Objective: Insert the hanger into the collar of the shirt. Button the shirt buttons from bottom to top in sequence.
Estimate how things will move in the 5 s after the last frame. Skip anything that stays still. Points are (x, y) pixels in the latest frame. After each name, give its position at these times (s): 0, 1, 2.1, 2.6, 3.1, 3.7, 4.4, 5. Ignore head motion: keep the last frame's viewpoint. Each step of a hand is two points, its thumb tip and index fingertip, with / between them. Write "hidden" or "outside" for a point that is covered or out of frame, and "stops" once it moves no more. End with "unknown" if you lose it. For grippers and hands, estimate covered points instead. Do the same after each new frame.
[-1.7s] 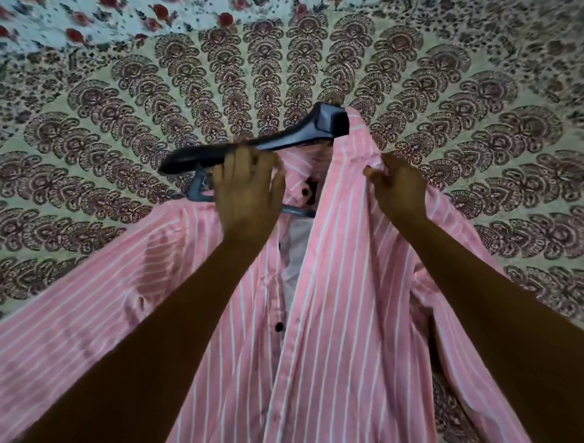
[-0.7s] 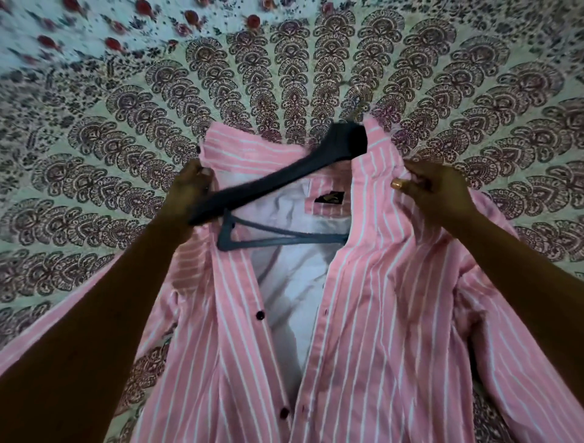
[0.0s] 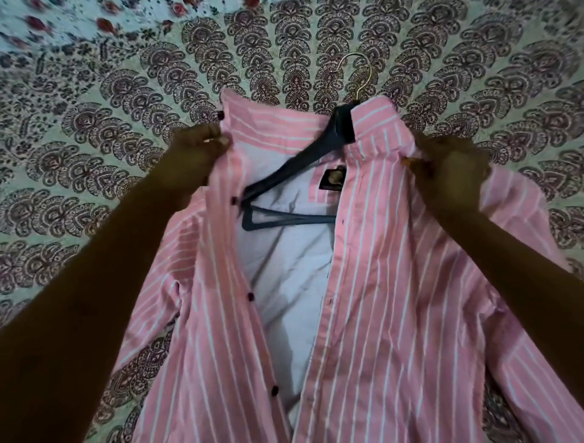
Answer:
pink striped shirt: (328, 347) (325, 345) (312, 385) (311, 394) (315, 403) (312, 435) (314, 435) outside
left hand: (229, 140)/(229, 148) (309, 216)/(314, 194) (290, 404)/(285, 393) outside outside outside outside outside
right hand: (412, 158)/(415, 132) (335, 234)/(349, 227) outside outside outside outside outside outside

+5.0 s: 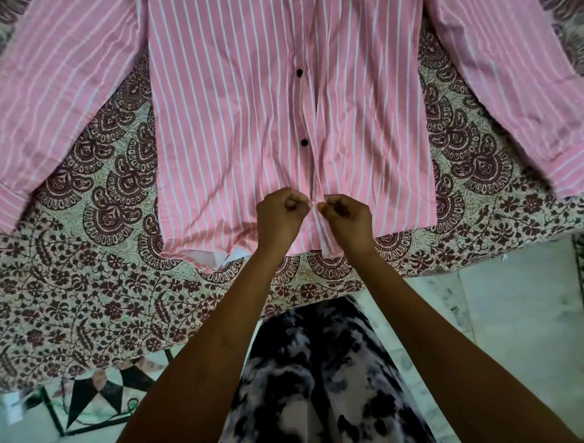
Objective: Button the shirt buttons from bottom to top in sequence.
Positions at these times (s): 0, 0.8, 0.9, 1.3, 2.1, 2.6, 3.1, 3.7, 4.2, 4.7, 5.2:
pink striped shirt: (299, 55) (299, 61) (299, 62) (299, 65) (298, 68) (296, 60) (298, 49) (299, 40) stops
left hand: (307, 204)/(308, 202) (304, 202)/(309, 196) (300, 204)/(309, 196) (310, 199)/(313, 195) (304, 199)/(307, 195) (276, 187)/(288, 178) (294, 144)/(305, 137) (299, 138)/(301, 137) (307, 136)/(311, 134) (304, 136)/(308, 134) (299, 141)/(309, 136)
right hand: (320, 204)/(321, 200) (319, 204)/(318, 203) (317, 205)/(321, 200) (316, 205)/(318, 198) (317, 200)/(312, 200) (314, 184)/(319, 176) (322, 135)/(322, 139) (316, 143)/(316, 142) (317, 145)/(316, 140) stops

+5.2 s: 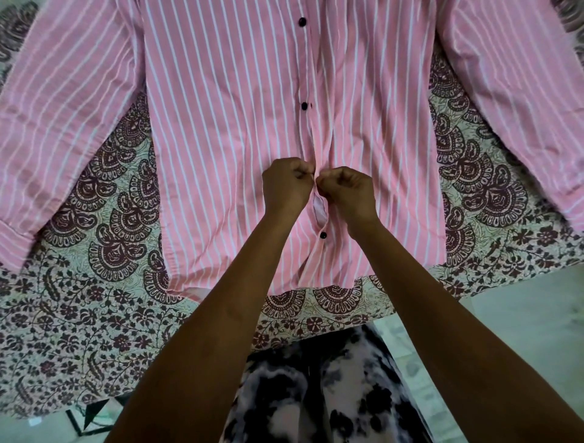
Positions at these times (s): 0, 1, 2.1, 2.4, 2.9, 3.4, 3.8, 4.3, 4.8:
left hand: (303, 179)/(314, 173) (311, 168)/(316, 169) (282, 145)/(291, 145) (282, 115)/(295, 106) (308, 113)/(313, 112) (307, 109)/(309, 108) (304, 103)/(312, 101) (305, 106)/(314, 103) (314, 111)/(315, 103)
right hand: (321, 187)/(320, 181) (320, 179)/(321, 179) (303, 154)/(318, 140) (318, 125)/(325, 104) (325, 130)/(323, 120) (331, 122)/(325, 108) (329, 118)/(323, 103) (329, 114)/(319, 108) (316, 110)/(322, 109)

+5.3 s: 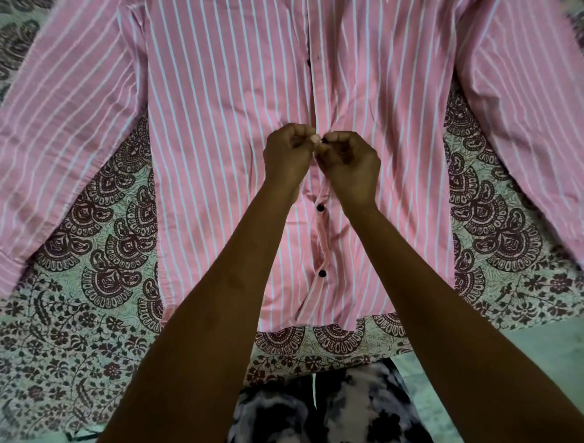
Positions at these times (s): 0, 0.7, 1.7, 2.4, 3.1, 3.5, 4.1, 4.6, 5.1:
left hand: (314, 140)/(314, 135) (294, 127)/(302, 121) (303, 68)/(302, 68) (310, 61)/(312, 59) (311, 59)/(317, 52) (308, 60)/(307, 55) (303, 53)/(299, 47) outside outside
right hand: (321, 150)/(323, 144) (342, 123)/(333, 114) (326, 57)/(326, 65) (327, 69)/(323, 63) (319, 62)/(320, 65) (316, 58)/(320, 59) (326, 45)/(326, 42) (307, 10)/outside outside

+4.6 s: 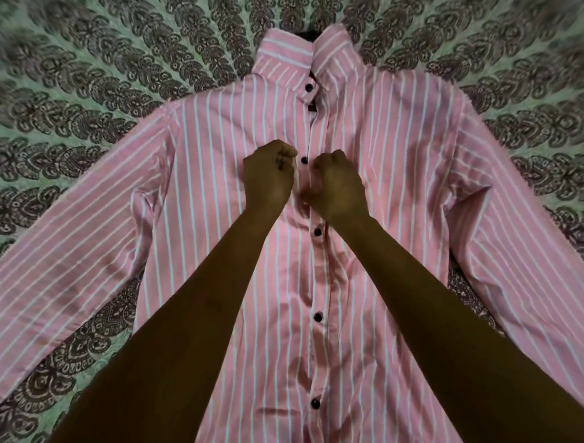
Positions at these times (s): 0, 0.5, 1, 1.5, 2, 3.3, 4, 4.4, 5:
left hand: (278, 167)/(294, 156) (299, 159)/(303, 156) (298, 159)/(300, 160) (312, 149)/(315, 149) (310, 147)/(314, 147) (304, 148)/(312, 150) (313, 150)/(315, 149) (304, 152)/(308, 150) (290, 98)/(299, 83)
right hand: (307, 192)/(317, 166) (323, 152)/(328, 152) (319, 159)/(320, 163) (320, 157)/(321, 153) (322, 155)/(322, 147) (324, 146)/(318, 148) (317, 157)/(318, 155) (317, 159)/(314, 157) (317, 107)/(317, 96)

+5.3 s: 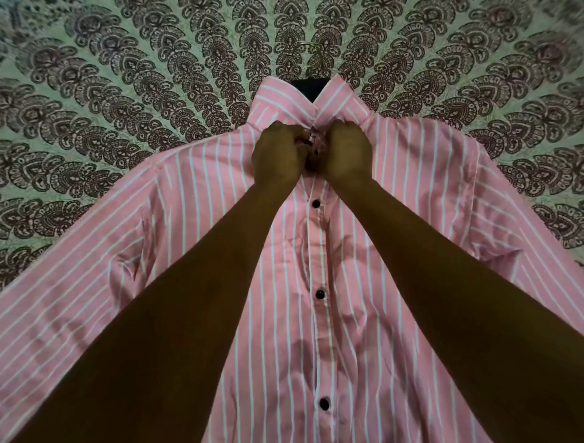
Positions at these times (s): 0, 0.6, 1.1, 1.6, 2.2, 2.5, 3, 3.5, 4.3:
left hand: (300, 144)/(309, 132) (313, 139)/(312, 145) (316, 147)/(315, 148) (316, 146)/(316, 151) (323, 146)/(314, 150) (325, 151)/(318, 152) (314, 152)/(317, 151) (303, 152)/(311, 154) (306, 153)/(314, 147)
right hand: (313, 151)/(328, 137) (330, 151)/(327, 147) (325, 138)/(321, 148) (324, 155)/(326, 157) (328, 156)/(323, 157) (327, 160)/(325, 160) (320, 160)/(322, 164) (320, 160)/(314, 160) (332, 153)/(332, 148)

